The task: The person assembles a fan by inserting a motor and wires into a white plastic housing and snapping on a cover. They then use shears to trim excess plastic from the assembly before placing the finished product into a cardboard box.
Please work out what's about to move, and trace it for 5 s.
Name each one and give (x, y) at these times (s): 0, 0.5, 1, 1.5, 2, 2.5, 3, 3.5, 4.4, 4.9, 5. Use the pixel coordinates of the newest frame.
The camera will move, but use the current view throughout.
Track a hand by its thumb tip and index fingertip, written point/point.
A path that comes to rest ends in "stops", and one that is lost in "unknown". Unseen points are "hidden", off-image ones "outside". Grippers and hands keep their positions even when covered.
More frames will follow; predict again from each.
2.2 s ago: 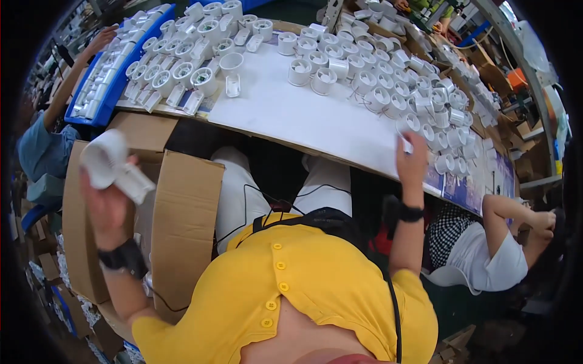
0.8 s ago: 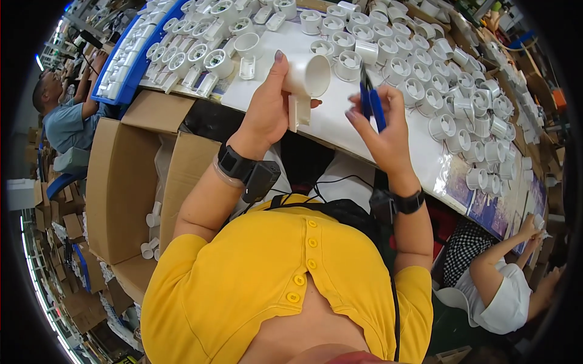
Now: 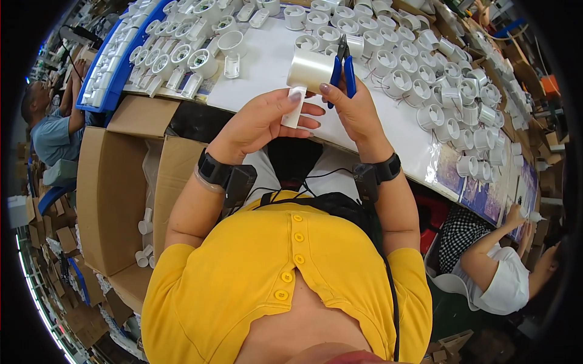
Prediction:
blue-handled shears: (343, 67) (372, 67) (379, 79) (364, 76) (360, 72) (317, 92) (308, 65) (301, 62) (290, 60) (284, 59) (280, 60)
white plastic fan housing: (308, 76) (307, 71) (323, 78) (321, 84) (313, 87) (257, 69) (279, 61) (279, 60) (268, 55) stops
left hand: (288, 86)/(312, 93) (283, 90)/(281, 64) (284, 91)/(270, 54) (283, 99)/(274, 61) (304, 109)/(275, 45) (220, 46)/(270, 39) (243, 36)/(284, 28) (245, 36)/(285, 29) (236, 36)/(275, 24) (232, 41)/(268, 26) (232, 43)/(266, 29)
right hand: (322, 84)/(322, 70) (341, 91)/(350, 62) (334, 105)/(357, 68) (348, 85)/(342, 80) (336, 83)/(341, 77) (326, 100)/(329, 71) (349, 78)/(345, 54) (346, 89)/(342, 80) (302, 75)/(295, 63) (320, 85)/(308, 63) (312, 85)/(314, 79)

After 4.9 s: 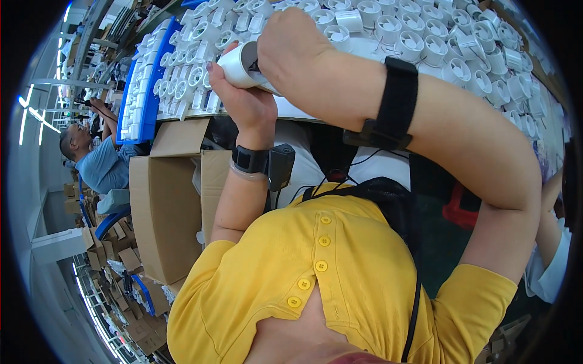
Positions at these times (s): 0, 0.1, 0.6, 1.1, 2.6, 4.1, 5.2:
blue-handled shears: (254, 66) (252, 69) (316, 83) (362, 74) (326, 126) (261, 105) (219, 97)
white plastic fan housing: (241, 67) (241, 68) (242, 76) (226, 82) hidden (372, 79) (372, 79)
white plastic fan housing: hidden hidden hidden hidden (190, 250) (243, 85) (226, 87)
left hand: (206, 69)/(235, 43) (208, 70)/(236, 45) (203, 70)/(237, 45) (191, 71)/(219, 54) (176, 248)/(179, 248) (202, 152)/(172, 112) (165, 101)/(192, 77)
right hand: (298, 78)/(279, 61) (290, 80)/(291, 74) (346, 81)/(328, 66) (364, 90)/(355, 74) (310, 138)/(325, 113) (246, 117)/(236, 113) (268, 87)/(259, 81)

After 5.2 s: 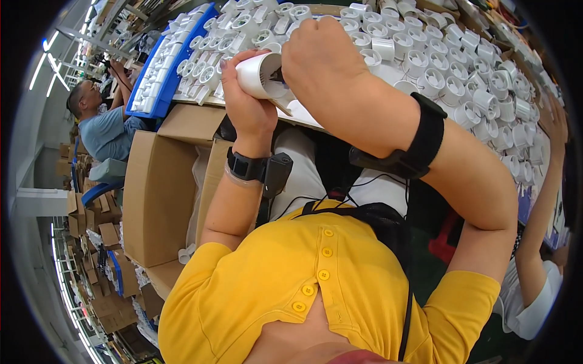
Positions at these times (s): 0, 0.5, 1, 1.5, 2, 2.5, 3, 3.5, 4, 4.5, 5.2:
blue-handled shears: (278, 76) (323, 129) (336, 149) (291, 143) (299, 113) (262, 92) (253, 94) (259, 88) (264, 83) (270, 77) (322, 103)
white plastic fan housing: (261, 77) (230, 77) (243, 89) (228, 99) (255, 98) (250, 93) (243, 92) (236, 90) (233, 88) (238, 84) (251, 90)
left hand: (220, 65)/(253, 52) (189, 73)/(213, 57) (201, 80)/(224, 66) (178, 98)/(199, 81) (199, 93)/(223, 77) (207, 88)/(233, 73) (204, 88)/(230, 75) (207, 86)/(229, 71) (209, 85)/(229, 70) (201, 78)/(222, 64) (210, 80)/(235, 67)
right hand: (324, 80)/(318, 73) (334, 143)/(333, 130) (331, 160)/(329, 162) (304, 146)/(299, 131) (319, 125)/(311, 100) (304, 89)/(290, 75) (286, 99)/(284, 89) (268, 99)/(266, 91) (283, 107)/(273, 90) (300, 95)/(299, 82) (314, 124)/(319, 98)

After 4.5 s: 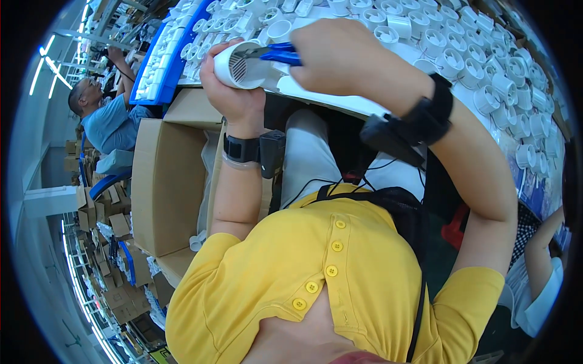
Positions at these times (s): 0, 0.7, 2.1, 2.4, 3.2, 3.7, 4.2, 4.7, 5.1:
blue-handled shears: (276, 53) (337, 78) (353, 70) (352, 67) (371, 57) (375, 52) (560, 204) (349, 246) (203, 235)
white plastic fan housing: (242, 66) (254, 72) (302, 62) (299, 60) (330, 64) (335, 57) (341, 49) (378, 60) (383, 74)
left hand: (199, 61)/(221, 44) (209, 62)/(235, 46) (288, 63)/(315, 58) (302, 70)/(315, 60) (304, 78)/(301, 43) (290, 78)/(291, 55) (298, 63)/(314, 57) (369, 83)/(366, 66) (367, 107)/(371, 88)
right hand: (311, 70)/(309, 56) (329, 101)/(333, 73) (324, 76)/(326, 80) (327, 76)/(332, 80) (330, 72)/(348, 60) (350, 43)/(346, 49) (505, 245)/(526, 225) (522, 287)/(535, 283) (481, 318)/(495, 313)

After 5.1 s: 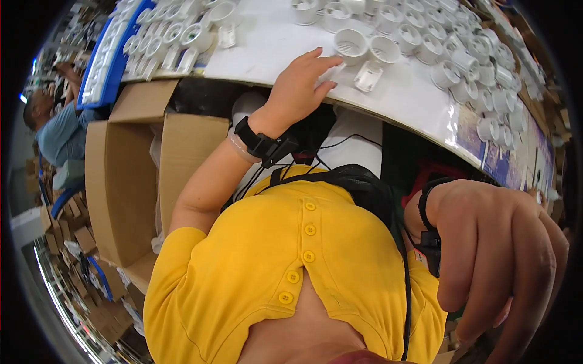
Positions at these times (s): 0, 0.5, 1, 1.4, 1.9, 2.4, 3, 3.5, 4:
blue-handled shears: (122, 278) (80, 243) (129, 176) (133, 166) (183, 126) (298, 37) (295, 28) (288, 46) (282, 45)
white plastic fan housing: (347, 50) hidden hidden hidden hidden (360, 48) stops
white plastic fan housing: hidden hidden (164, 221) (143, 210) (119, 149) (253, 68) (248, 58) (202, 50) (206, 51)
left hand: (328, 84)/(334, 63) (88, 216)/(87, 206) (164, 219)/(159, 216) (142, 210)/(137, 210) (89, 144)/(109, 116) (213, 45)/(249, 36) (199, 46)/(255, 34) (164, 53)/(212, 23) (161, 54)/(194, 26)
right hand: (489, 327)/(503, 321) (111, 266)/(108, 258) (131, 199)/(142, 164) (139, 188)/(144, 156) (178, 158)/(171, 133) (264, 67)/(278, 40) (261, 50)/(272, 31) (255, 65)/(266, 53) (238, 81)/(254, 54)

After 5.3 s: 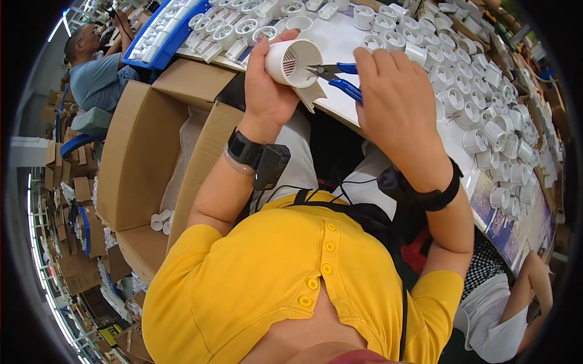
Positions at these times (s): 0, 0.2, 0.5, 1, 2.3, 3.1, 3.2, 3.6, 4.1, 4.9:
blue-handled shears: (339, 77) (326, 65) (325, 60) (329, 61) (315, 60) (396, 86) (383, 87) (408, 91) (431, 99) (469, 122)
white plastic fan housing: (294, 66) (300, 64) (306, 59) (309, 58) (299, 55) (327, 72) (335, 75) (363, 69) (339, 47) (387, 73)
left hand: (260, 40)/(295, 31) (268, 37)/(300, 29) (280, 32)/(310, 24) (289, 31)/(315, 25) (274, 33)/(296, 26) (288, 33)/(328, 32) (298, 40)/(331, 31) (333, 81)/(330, 51) (335, 71)/(343, 66) (369, 83)/(361, 77)
right hand: (368, 87)/(364, 63) (361, 74)/(358, 57) (367, 78)/(363, 65) (370, 79)/(358, 61) (341, 77)/(335, 62) (356, 107)/(377, 77) (342, 109)/(368, 76) (355, 95)/(390, 74) (382, 98)/(410, 81) (446, 115)/(449, 104)

